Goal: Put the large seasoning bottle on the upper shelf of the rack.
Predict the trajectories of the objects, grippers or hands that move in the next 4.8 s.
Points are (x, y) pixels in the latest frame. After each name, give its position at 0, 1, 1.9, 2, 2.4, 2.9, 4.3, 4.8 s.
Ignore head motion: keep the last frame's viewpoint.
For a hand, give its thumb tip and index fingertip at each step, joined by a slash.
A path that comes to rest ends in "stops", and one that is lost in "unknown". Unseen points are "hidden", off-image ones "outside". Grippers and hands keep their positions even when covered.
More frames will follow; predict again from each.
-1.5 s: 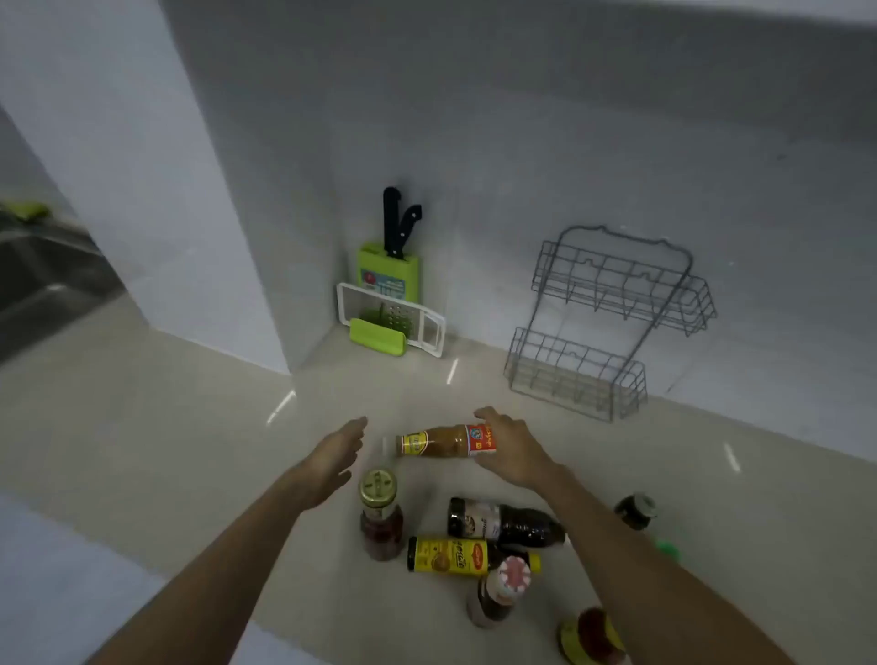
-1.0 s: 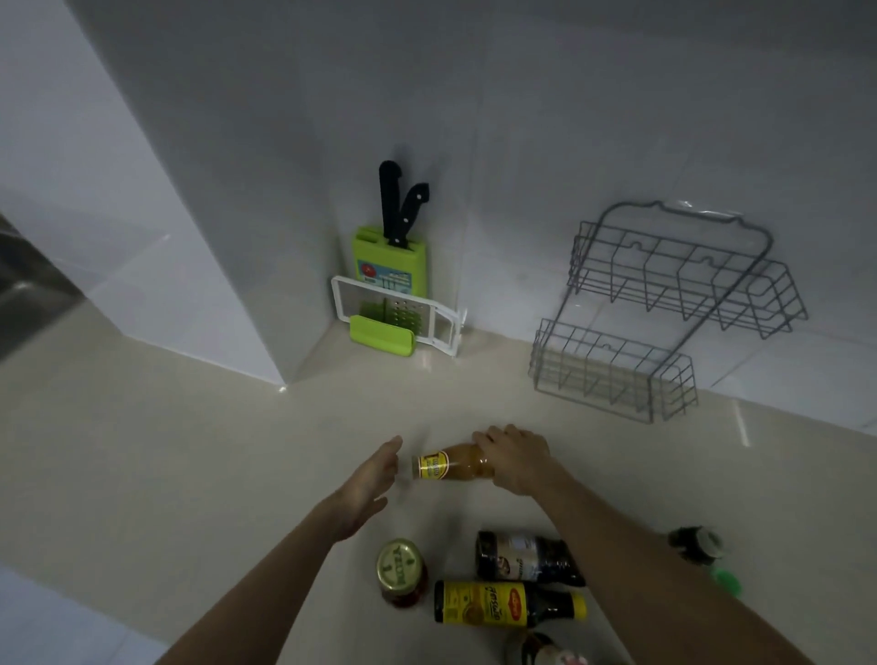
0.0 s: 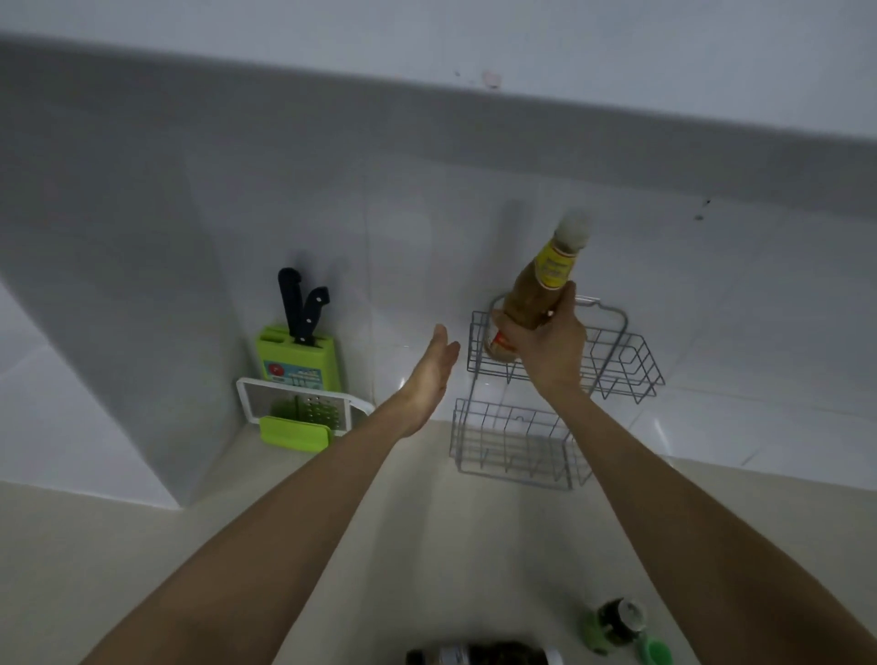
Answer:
tall amber sauce bottle with red and yellow labels: (532, 296) (503, 302) stops
dark sauce bottle with white cap: (486, 655) (486, 655) (470, 646) (474, 629) (463, 577) (568, 367) (543, 324) (543, 323)
left hand: (441, 326)/(456, 344) (442, 353)/(449, 364) (427, 491)/(422, 475) (423, 492)/(419, 476) (419, 497)/(418, 481) (438, 404)/(435, 386) (512, 373)/(479, 300) (412, 499)/(417, 466)
right hand: (493, 311)/(538, 295) (513, 335)/(539, 315) outside/(498, 614) (517, 648)/(498, 597) (461, 589)/(472, 541) (578, 336)/(597, 327) (534, 327)/(561, 295) outside/(483, 654)

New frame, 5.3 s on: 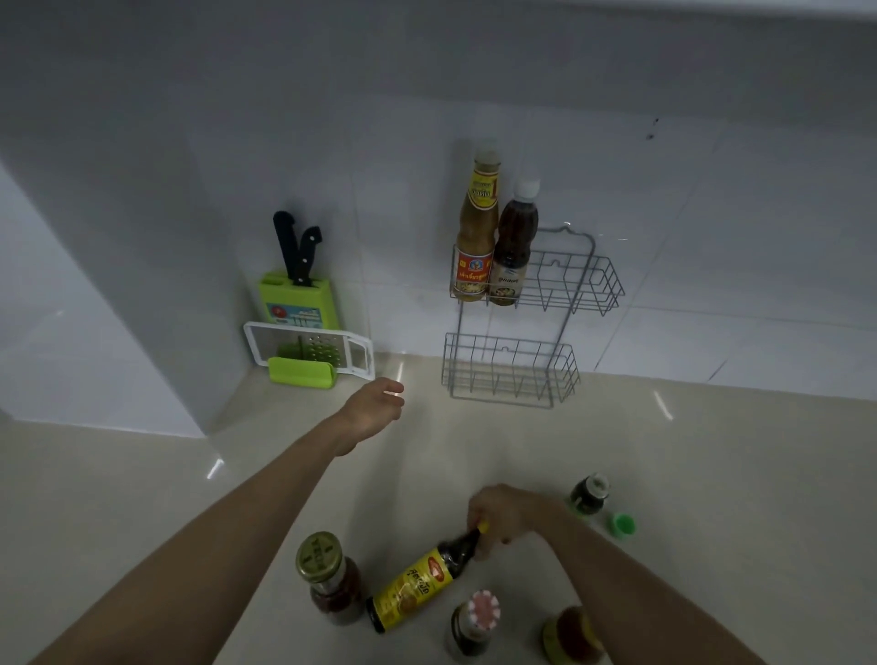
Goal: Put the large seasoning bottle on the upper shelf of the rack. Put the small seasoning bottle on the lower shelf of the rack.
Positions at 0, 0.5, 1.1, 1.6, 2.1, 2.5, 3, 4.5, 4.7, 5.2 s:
Maggi bottle with yellow cap: (425, 579) (528, 316) (549, 249) stops
ketchup bottle with gold cap: (330, 581) (330, 581) (330, 581) (330, 581) (330, 581) (330, 581) (326, 595) (315, 646) (311, 621) (415, 497)
left hand: (396, 413)/(405, 394) (420, 343)/(413, 310) (490, 283)/(464, 238) (480, 298)/(461, 242) (460, 302)/(451, 265) (346, 409)/(363, 382) (347, 630)/(337, 574) (356, 641)/(363, 616) (353, 619)/(358, 600) (446, 542)/(428, 469)
right hand: (481, 559)/(479, 543) (541, 288)/(550, 270) (550, 204)/(561, 187) (541, 268)/(551, 228) (539, 280)/(588, 236) (457, 398)/(450, 368) (290, 593)/(314, 543) (305, 520)/(352, 497) (329, 500)/(359, 489) (413, 379)/(443, 405)

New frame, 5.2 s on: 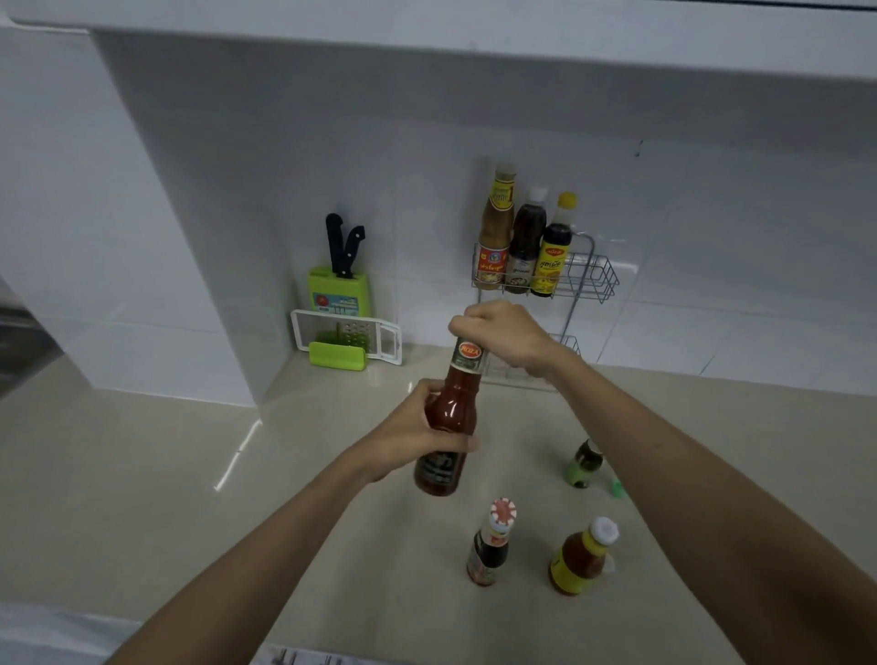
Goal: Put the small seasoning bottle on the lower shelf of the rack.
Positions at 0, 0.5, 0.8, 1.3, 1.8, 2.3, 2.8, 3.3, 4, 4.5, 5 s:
ketchup bottle with gold cap: (451, 418) (494, 371) (507, 324) (491, 322) (480, 330) stops
dark sauce bottle with red and white cap: (491, 544) (491, 544) (491, 544) (491, 544) (491, 544) (491, 544) (491, 544) (489, 529) (470, 455) stops
left hand: (477, 446)/(460, 400) (509, 414)/(491, 383) (459, 374)/(450, 342) (470, 367)/(466, 344) (468, 369)/(474, 342) (465, 368)/(455, 340) (443, 487)/(472, 447) (521, 545)/(515, 508) (508, 456)/(514, 449) (522, 443)/(515, 441) (512, 445)/(523, 439)
right hand: (453, 323)/(475, 343) (489, 350)/(497, 339) (499, 322)/(517, 314) (482, 320)/(495, 317) (470, 319)/(484, 316) (485, 331)/(496, 318) (509, 390)/(502, 372) (496, 507)/(499, 481) (503, 359)/(497, 354) (501, 343)/(531, 375) (516, 335)/(521, 341)

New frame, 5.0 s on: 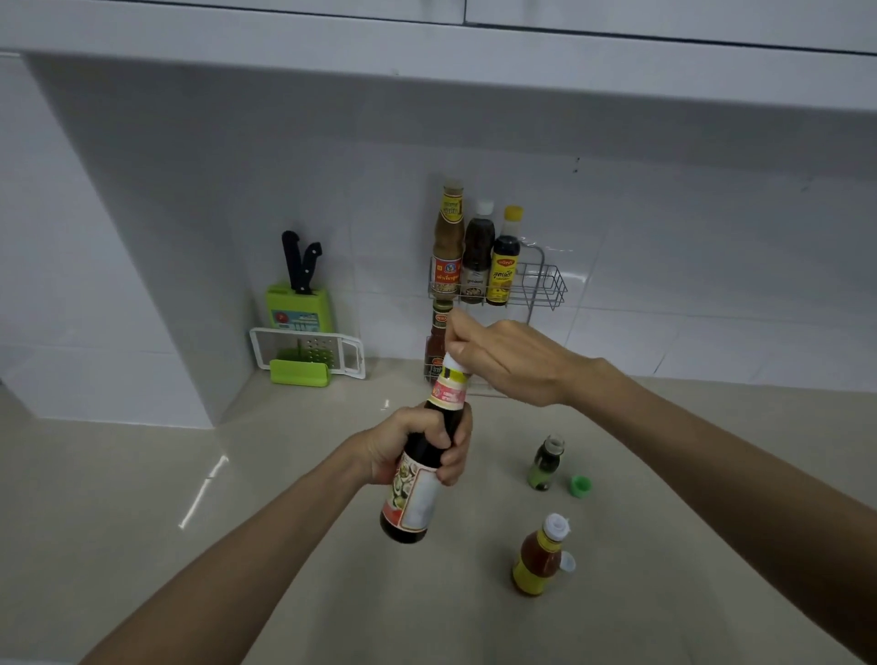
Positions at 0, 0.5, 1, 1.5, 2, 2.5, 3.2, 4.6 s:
dark sauce bottle with red and white cap: (423, 459) (425, 462) (414, 469) (418, 450) (460, 419) (483, 347) (466, 341) (463, 350)
left hand: (451, 447)/(463, 441) (450, 451)/(461, 447) (443, 467)/(451, 460) (456, 430)/(451, 431) (479, 455)/(461, 421) (449, 413)/(433, 370) (441, 369)/(431, 330) (478, 511)/(503, 472)
right hand: (451, 340)/(458, 346) (452, 347)/(485, 365) (434, 371)/(457, 375) (434, 359)/(471, 385) (444, 348)/(455, 358) (476, 338)/(489, 319) (455, 337)/(471, 326) (547, 431)/(536, 417)

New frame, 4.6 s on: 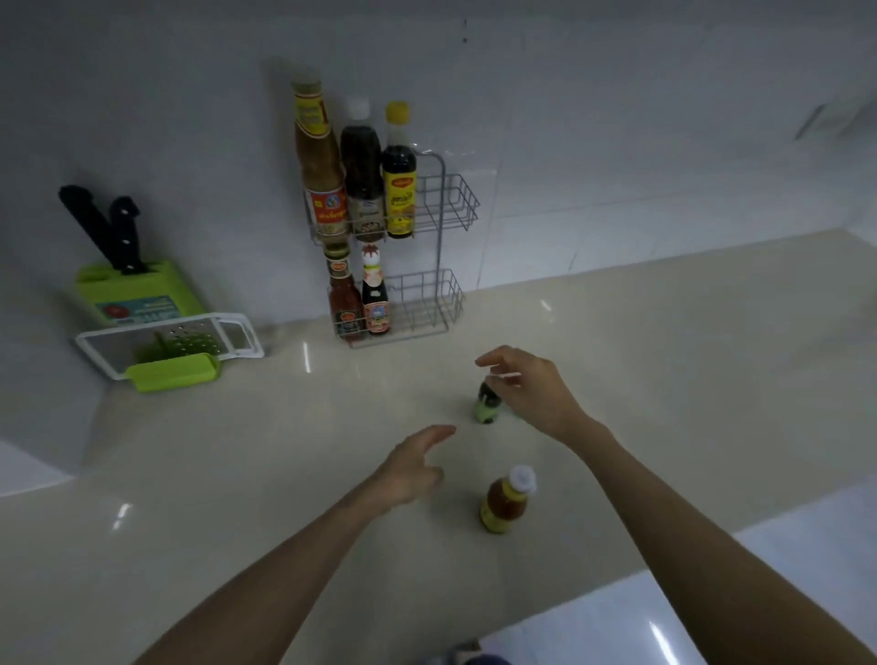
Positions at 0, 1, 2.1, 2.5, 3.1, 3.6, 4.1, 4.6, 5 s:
chili sauce bottle with yellow label: (504, 502) (507, 499) (454, 458) (420, 482) (401, 436) (424, 410) (431, 356) (423, 271) (404, 284)
white bottle cap: hidden (564, 445) hidden hidden hidden (430, 308) (435, 283) (437, 246) (402, 246)
left hand: (437, 479)/(453, 428) (533, 525)/(523, 492) (492, 481)/(475, 456) (452, 503)/(453, 477) (410, 460)/(389, 429) (440, 474)/(456, 451) (457, 396)/(445, 378) (373, 312)/(319, 295) (380, 318)/(349, 284)
right hand: (493, 379)/(479, 366) (545, 440)/(542, 431) (501, 361)/(529, 380) (460, 364)/(496, 391) (449, 378)/(463, 406) (409, 321)/(435, 330) (421, 345)/(420, 331) (420, 280)/(427, 260) (394, 287)/(404, 276)

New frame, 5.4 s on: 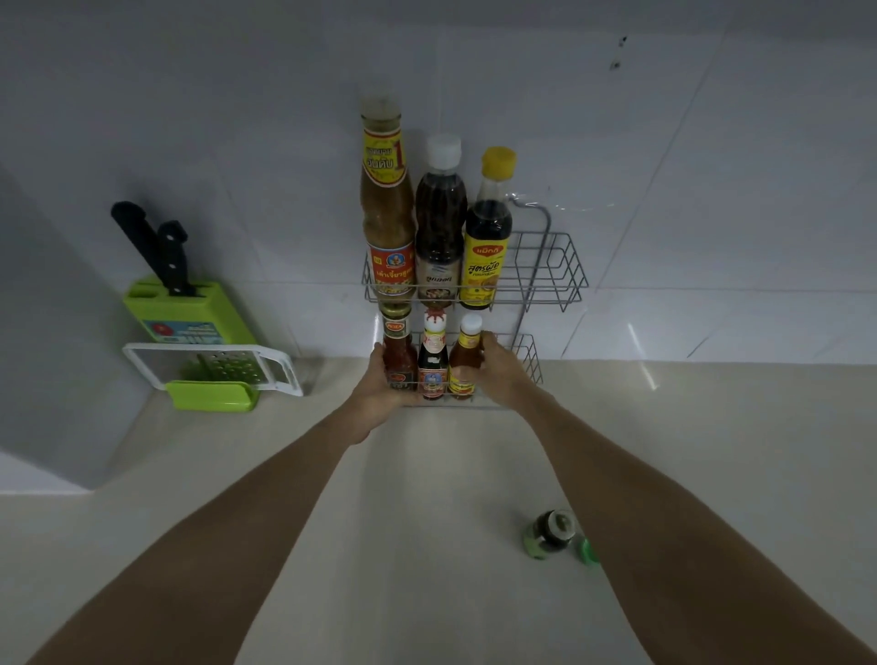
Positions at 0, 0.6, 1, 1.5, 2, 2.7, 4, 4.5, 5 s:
small dark bottle with green label: (548, 533) (544, 532) (535, 509) (512, 500) (523, 532) (526, 542) (523, 361) (497, 359) (495, 369)
green bottle cap: (586, 551) (592, 552) (588, 500) (562, 478) (579, 520) hidden (543, 340) (504, 332) (500, 350)
left hand: (433, 399)/(403, 343) (553, 577)/(543, 498) (562, 542)/(553, 510) (542, 536)/(539, 494) (555, 568)/(557, 526) (570, 576)/(566, 554) (442, 419)/(383, 363) (427, 406)/(393, 352) (418, 415)/(389, 352)
right hand: (456, 369)/(473, 342) (583, 581)/(586, 533) (593, 522)/(584, 484) (569, 497)/(543, 462) (556, 496)/(543, 460) (564, 470)/(575, 487) (515, 373)/(531, 344) (495, 367)/(504, 344) (490, 393)/(502, 357)

